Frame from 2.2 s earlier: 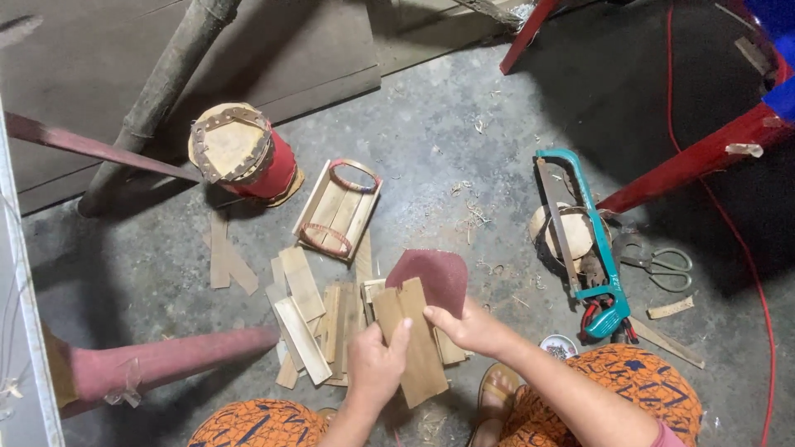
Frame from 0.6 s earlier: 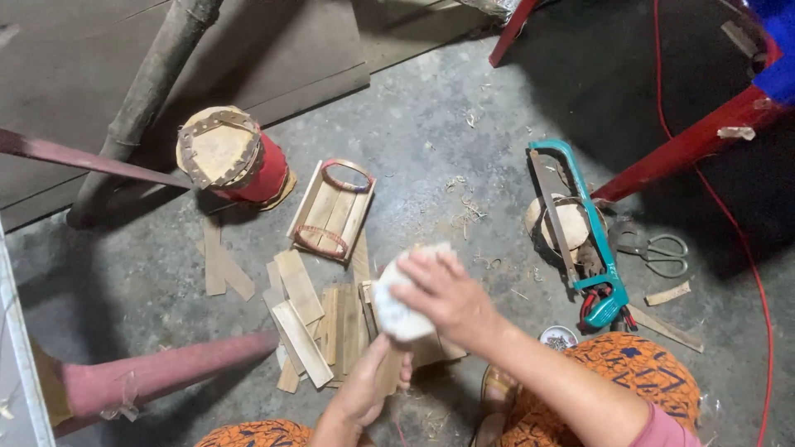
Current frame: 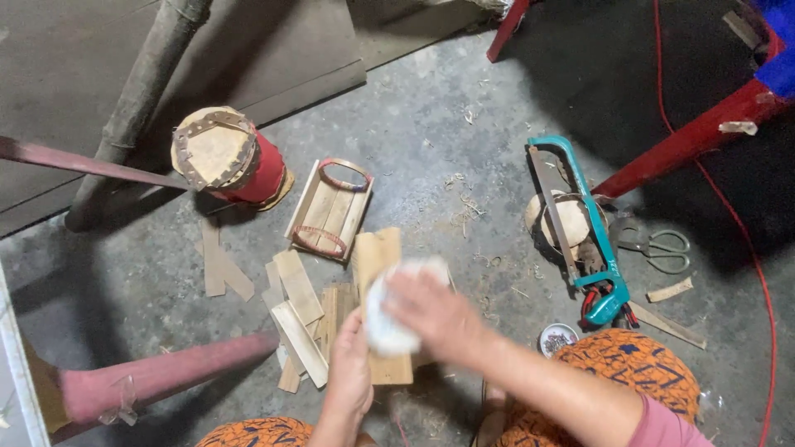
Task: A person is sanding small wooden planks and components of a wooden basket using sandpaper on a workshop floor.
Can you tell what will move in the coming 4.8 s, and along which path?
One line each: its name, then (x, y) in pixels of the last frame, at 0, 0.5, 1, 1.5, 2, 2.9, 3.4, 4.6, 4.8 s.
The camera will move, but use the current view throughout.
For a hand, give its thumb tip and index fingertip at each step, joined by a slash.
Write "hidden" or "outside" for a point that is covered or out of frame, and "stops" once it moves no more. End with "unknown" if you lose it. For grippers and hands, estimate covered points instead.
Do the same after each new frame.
pair of wooden slats: (380, 305) (366, 292) (398, 321) (407, 320) (382, 288) (382, 319) (383, 315) (403, 335) (407, 326)
maroon sandpaper with white back: (402, 305) (388, 337) (428, 237) (448, 218) (379, 345) (405, 302) (441, 225) (428, 251) (437, 242)
left hand: (373, 318)/(381, 304) (354, 327)/(362, 309) (378, 335)/(390, 315) (371, 342)/(432, 347) (352, 324)/(384, 303) (380, 335)/(391, 310) (381, 339)/(383, 317) (398, 358)/(407, 329) (374, 348)/(433, 351)
right hand: (406, 317)/(388, 305) (391, 322)/(373, 309) (443, 267)/(410, 232) (437, 255)/(432, 246) (373, 318)/(366, 336) (403, 283)/(386, 271) (458, 251)/(434, 209) (419, 292)/(446, 275) (429, 279)/(422, 266)

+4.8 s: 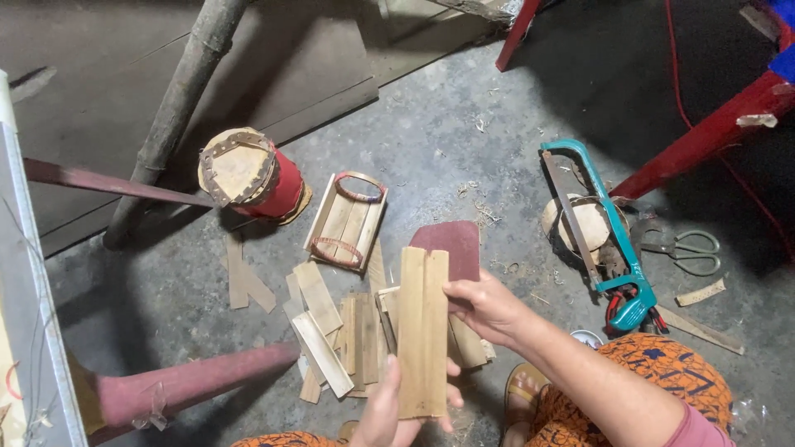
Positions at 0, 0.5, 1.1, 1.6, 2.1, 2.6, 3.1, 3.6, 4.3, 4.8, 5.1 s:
pair of wooden slats: (424, 332) (419, 348) (380, 320) (372, 303) (410, 325) (400, 322) (412, 334) (394, 309) (383, 315) (393, 335) (417, 326)
maroon sandpaper with white back: (451, 248) (432, 269) (422, 303) (399, 353) (449, 237) (447, 243) (423, 285) (447, 240) (419, 314) (427, 272) (412, 322)
left hand: (391, 354)/(450, 357) (385, 350)/(441, 387) (380, 345)/(378, 323) (367, 339)/(364, 314) (406, 349)/(431, 328) (377, 337)/(422, 330) (383, 340)/(420, 329) (391, 344)/(401, 321) (376, 351)/(378, 310) (361, 353)/(400, 329) (385, 354)/(420, 344)
right hand: (444, 285)/(437, 273) (431, 297)/(407, 273) (432, 309)/(416, 278) (403, 350)/(388, 345) (446, 260)/(430, 237) (460, 264)/(435, 231) (407, 281)/(400, 281) (464, 266)/(441, 231) (418, 312)/(415, 282) (434, 278)/(419, 259) (417, 324)/(404, 306)

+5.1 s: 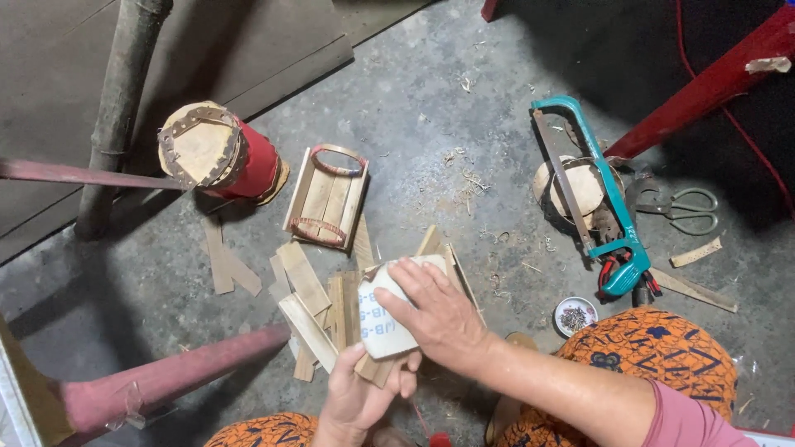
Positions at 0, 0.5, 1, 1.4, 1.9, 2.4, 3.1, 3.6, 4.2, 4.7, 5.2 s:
pair of wooden slats: (400, 310) (403, 304) (371, 271) (402, 308) (384, 303) (383, 315) (378, 290) (397, 318) (386, 323) (345, 297) (392, 327)
maroon sandpaper with white back: (393, 308) (392, 300) (386, 340) (409, 258) (400, 279) (415, 266) (394, 327) (398, 278) (430, 256) (431, 250) (394, 326)
left hand: (366, 342)/(403, 329) (370, 336)/(406, 321) (344, 318)/(383, 304) (363, 328)/(408, 317) (346, 332)/(388, 317) (341, 338)/(388, 325) (341, 332)/(373, 313) (361, 334)/(399, 327) (313, 328)/(354, 315) (365, 327)/(372, 307) (396, 387)/(409, 361)
right hand: (399, 309)/(383, 293) (392, 309)/(378, 291) (415, 338)/(364, 328) (409, 274)/(394, 260) (400, 270)/(379, 268) (452, 277)/(402, 253) (407, 323)/(376, 312) (409, 276)/(388, 253) (441, 276)/(414, 240) (432, 268)/(417, 241) (398, 318)/(372, 296)

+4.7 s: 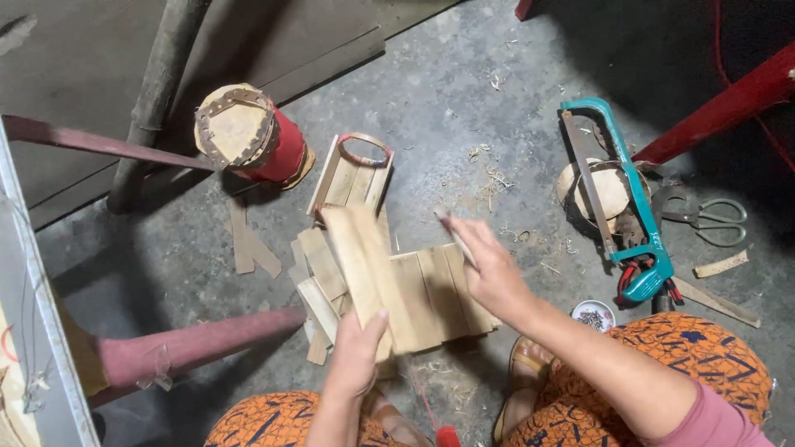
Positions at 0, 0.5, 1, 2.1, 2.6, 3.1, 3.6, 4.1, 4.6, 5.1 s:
pair of wooden slats: (366, 281) (412, 312) (413, 325) (430, 312) (411, 294) (420, 297) (395, 287) (402, 313) (417, 305) (429, 314)
maroon sandpaper with white back: (456, 238) (416, 310) (420, 291) (476, 208) (420, 293) (465, 208) (419, 294) (429, 266) (415, 288) (441, 221)
left hand: (385, 310)/(391, 293) (415, 370)/(426, 348) (413, 370)/(425, 351) (415, 369)/(436, 364) (418, 343)/(423, 309) (416, 347)/(405, 296) (418, 338)/(393, 299) (417, 344)/(401, 313) (408, 343)/(415, 315) (403, 339)/(416, 311)
right hand: (456, 256)/(442, 229) (421, 302)/(395, 280) (436, 300)/(392, 299) (469, 214)/(442, 196) (421, 294)/(402, 294) (465, 218)/(445, 201) (421, 301)/(401, 303) (430, 275)/(409, 276) (424, 289)/(395, 290) (456, 238)/(430, 220)

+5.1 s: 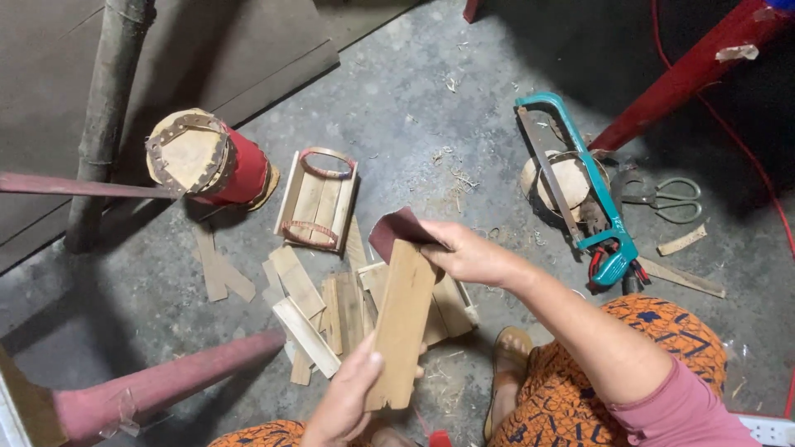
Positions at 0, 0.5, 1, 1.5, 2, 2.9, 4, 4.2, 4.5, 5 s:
pair of wooden slats: (401, 325) (384, 291) (384, 343) (361, 297) (379, 318) (396, 321) (354, 312) (366, 316) (354, 312) (398, 329)
maroon sandpaper with white back: (402, 232) (377, 340) (394, 281) (389, 316) (390, 292) (422, 218) (390, 340) (405, 266) (395, 318) (428, 236)
left hand: (378, 353)/(392, 323) (375, 340)/(384, 337) (375, 338)/(376, 315) (377, 336)/(369, 307) (376, 350)/(375, 322) (387, 355)/(385, 325) (369, 352)/(358, 324) (374, 357)/(365, 326) (371, 349)/(358, 318) (409, 349)/(402, 349)
right hand: (418, 248)/(393, 232) (388, 327)/(367, 300) (400, 289)/(381, 285) (399, 314)/(371, 308) (383, 302)/(375, 284) (417, 234)/(400, 211) (383, 333)/(366, 320) (387, 282)/(375, 264) (390, 323)/(379, 303) (423, 261)/(423, 265)

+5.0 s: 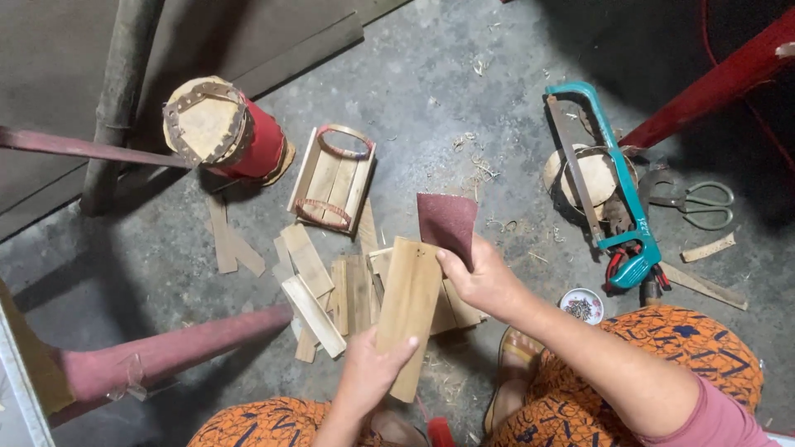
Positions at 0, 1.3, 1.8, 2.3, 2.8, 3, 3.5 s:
pair of wooden slats: (407, 318) (388, 301) (410, 318) (384, 238) (426, 211) (421, 226) (443, 284)
maroon sandpaper with white back: (447, 225) (404, 308) (445, 211) (462, 183) (493, 231) (479, 248) (451, 315)
left hand: (417, 339)/(409, 338) (396, 350)/(394, 308) (397, 360)/(401, 316) (293, 312)/(338, 247) (454, 308)/(460, 266) (454, 306)/(456, 271) (432, 366)/(441, 314)
right hand: (440, 250)/(439, 254) (392, 305)/(387, 290) (444, 212)/(427, 204) (460, 209)/(448, 207) (491, 260)/(477, 255) (489, 283)/(477, 263) (454, 290)/(425, 284)

